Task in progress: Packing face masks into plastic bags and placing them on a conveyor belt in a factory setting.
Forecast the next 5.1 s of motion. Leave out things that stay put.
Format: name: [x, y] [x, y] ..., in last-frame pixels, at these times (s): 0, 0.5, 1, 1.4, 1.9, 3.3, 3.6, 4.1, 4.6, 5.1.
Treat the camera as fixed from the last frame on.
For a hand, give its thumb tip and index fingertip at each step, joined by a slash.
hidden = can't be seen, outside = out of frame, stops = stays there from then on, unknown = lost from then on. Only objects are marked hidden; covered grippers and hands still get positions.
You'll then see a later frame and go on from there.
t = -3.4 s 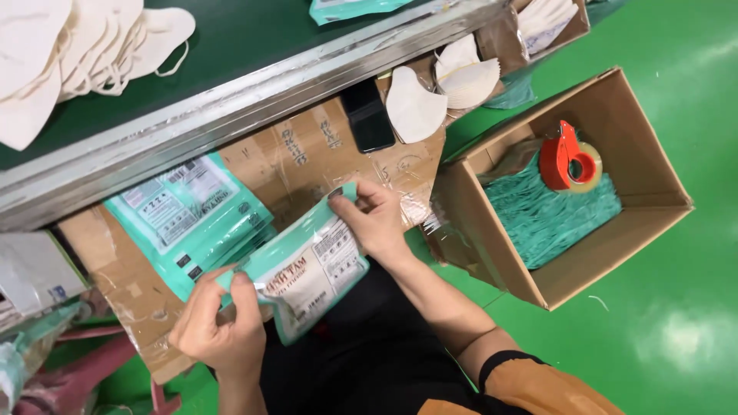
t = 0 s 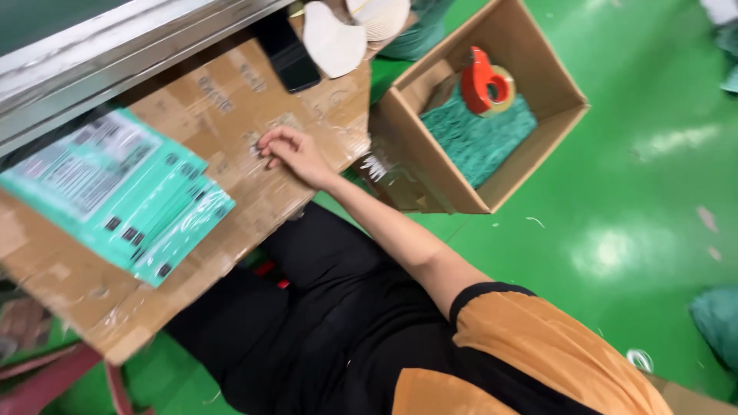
bunch of white face masks: hidden outside outside outside outside [260, 170] [257, 160] [262, 158] [207, 151] [163, 202]
teal plastic mask bag: [95, 179] [95, 179] [95, 179] [95, 179] [95, 179] [95, 179] [95, 179] [95, 179] [44, 211] [2, 211]
right hand: [269, 142]/[261, 142] [291, 131]/[283, 134] [251, 143]/[244, 144] [261, 159]/[253, 159] [257, 161]/[248, 155] [243, 196]/[246, 105] [247, 196]/[258, 105] [278, 171]/[268, 143] [220, 142]/[210, 133] [144, 187]/[138, 179]

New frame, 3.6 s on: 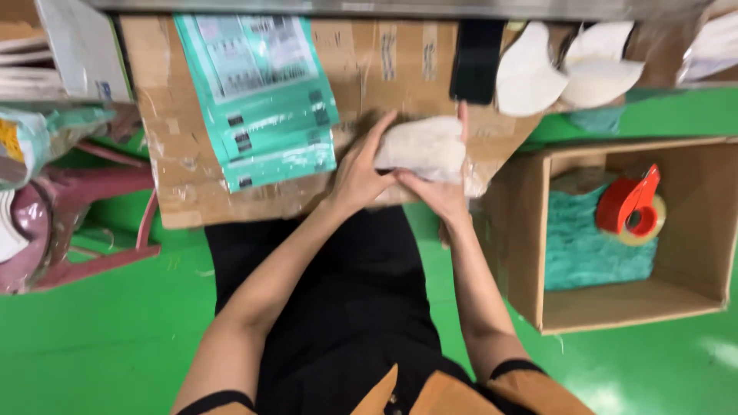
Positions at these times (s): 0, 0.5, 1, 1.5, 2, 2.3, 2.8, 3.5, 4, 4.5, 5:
bunch of white face masks: [422, 148] [425, 147] [393, 114] [328, 125] [352, 138] [343, 134] [343, 96] hidden hidden hidden hidden
teal plastic mask bag: [256, 67] [256, 67] [249, 79] [225, 70] [289, 49] [249, 80] [318, 84] [320, 193] [371, 169] [410, 168] outside
left hand: [406, 180]/[388, 115] [406, 173]/[386, 109] [268, 112]/[273, 108] [273, 109]/[273, 101] [271, 143]/[234, 113] [314, 139]/[299, 122] [366, 235]/[364, 221] [296, 169]/[296, 166] [330, 181]/[331, 174] [328, 171]/[322, 163] [220, 125]/[188, 89]
right hand: [399, 175]/[470, 112] [430, 168]/[441, 139] [414, 119]/[413, 105] [333, 112]/[333, 101] [356, 125]/[365, 104] [355, 122]/[370, 96] [368, 146]/[369, 134] [416, 144]/[415, 138] [375, 176]/[375, 170] [360, 213]/[353, 173] [468, 46]/[462, 16]

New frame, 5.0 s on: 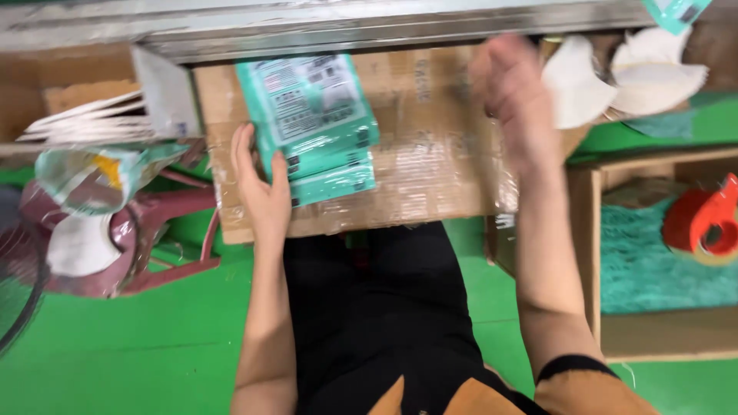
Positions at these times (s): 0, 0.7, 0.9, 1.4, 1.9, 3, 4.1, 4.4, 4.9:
bunch of white face masks: hidden hidden hidden outside outside outside [425, 235] [372, 272] [338, 287]
stack of empty teal bags: [314, 130] [304, 130] [309, 133] [306, 138] [313, 131] [316, 117] [320, 177] stops
left hand: [280, 156]/[254, 127] [272, 152]/[250, 128] [269, 128]/[241, 100] [267, 125]/[239, 96] [269, 130]/[244, 105] [265, 120]/[236, 86] [488, 196]/[485, 120] [464, 176]/[448, 107] [459, 185]/[430, 109]
right hand: [508, 71]/[500, 43] [347, 152]/[362, 107] [359, 129]/[378, 94] [329, 125]/[354, 80] [339, 123]/[361, 80] [396, 105]/[398, 85] [487, 141]/[524, 87] [476, 156]/[513, 97] [469, 157]/[499, 105]

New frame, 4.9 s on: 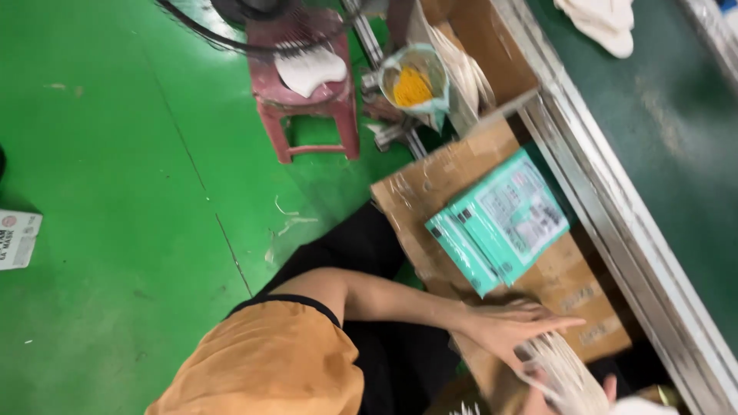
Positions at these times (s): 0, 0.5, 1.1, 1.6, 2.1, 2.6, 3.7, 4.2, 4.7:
bunch of white face masks: [565, 371] [678, 287] [534, 370] [498, 380] [515, 383] [686, 384] hidden hidden hidden
teal plastic mask bag: [511, 214] [511, 214] [508, 238] [514, 243] [560, 295] [563, 263] [536, 349] [478, 339] [487, 329]
left hand: [523, 371]/[580, 317] [547, 338]/[583, 301] [506, 284]/[507, 278] [523, 291]/[537, 278] [544, 338]/[546, 328] [537, 302]/[539, 287] [542, 339]/[545, 317] [518, 328]/[524, 306] [520, 370]/[522, 358]
right hand: [532, 362]/[598, 369] [564, 356]/[584, 350] [543, 329]/[547, 299] [543, 337]/[564, 326] [542, 330]/[556, 333] [563, 329]/[573, 321] unknown

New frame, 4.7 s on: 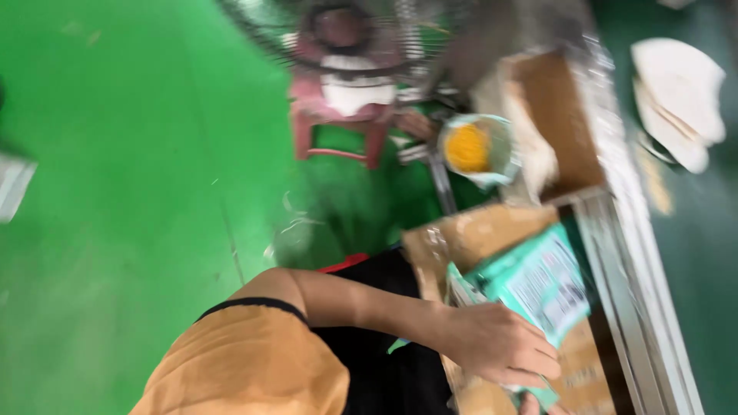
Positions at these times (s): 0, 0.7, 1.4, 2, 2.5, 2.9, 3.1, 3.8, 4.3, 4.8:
teal plastic mask bag: [498, 346] [577, 403] [685, 410] outside outside outside outside outside hidden hidden
bunch of white face masks: [678, 101] [678, 101] [678, 101] [678, 101] [678, 101] [678, 101] [678, 101] [678, 101] outside outside
teal plastic mask bag: [540, 286] [540, 286] [540, 286] [590, 262] [565, 253] [562, 253] stops
stack of empty teal bags: [525, 293] [525, 293] [525, 293] [567, 268] [543, 262] [540, 263] [544, 261] [539, 257] stops
left hand: [535, 385]/[538, 375] [568, 410]/[568, 397] [548, 257]/[570, 240] [545, 234]/[554, 209] [552, 226]/[568, 199] [547, 228]/[559, 200] [542, 221]/[560, 199] [705, 216]/outside outside [641, 385]/outside
right hand: [530, 396]/[535, 387] [549, 404]/[559, 408] outside [556, 308]/[582, 316] [581, 283]/[600, 284] [585, 292]/[608, 289] [603, 322]/[603, 307] [602, 346]/[607, 319] [641, 379]/[654, 376] [635, 403]/[682, 388]

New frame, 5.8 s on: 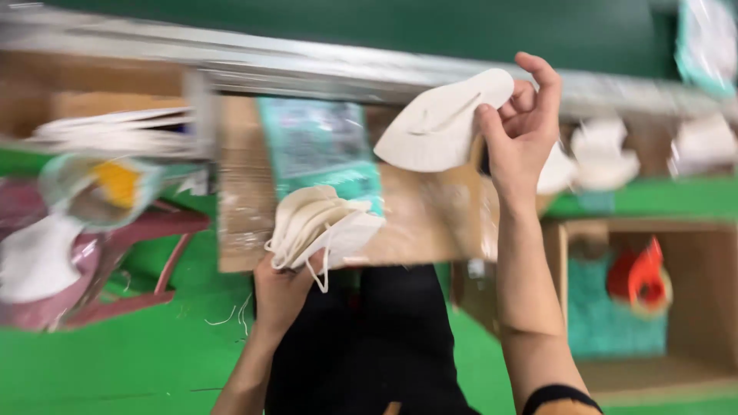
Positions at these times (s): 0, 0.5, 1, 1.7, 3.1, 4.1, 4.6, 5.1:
bunch of white face masks: [321, 228] [414, 245] [456, 261] [486, 206] [372, 227] [403, 216] [414, 213] [438, 212]
teal plastic mask bag: [317, 148] [317, 148] [317, 148] [317, 148] [338, 163] [390, 152] [394, 161] [428, 153]
single white face mask: [441, 122] [534, 167] [544, 152] stops
left hand: [322, 253]/[314, 237] [402, 265]/[398, 247] [429, 273]/[434, 251] [464, 237]/[438, 169] [349, 194]/[349, 185] [113, 71]/[111, 72] unknown
right hand: [480, 108]/[523, 61] [541, 177]/[567, 160] [561, 148]/[584, 123] [459, 230]/[510, 173] [391, 198]/[394, 191] [423, 199]/[425, 186] [429, 200]/[431, 188] [457, 196]/[455, 191]

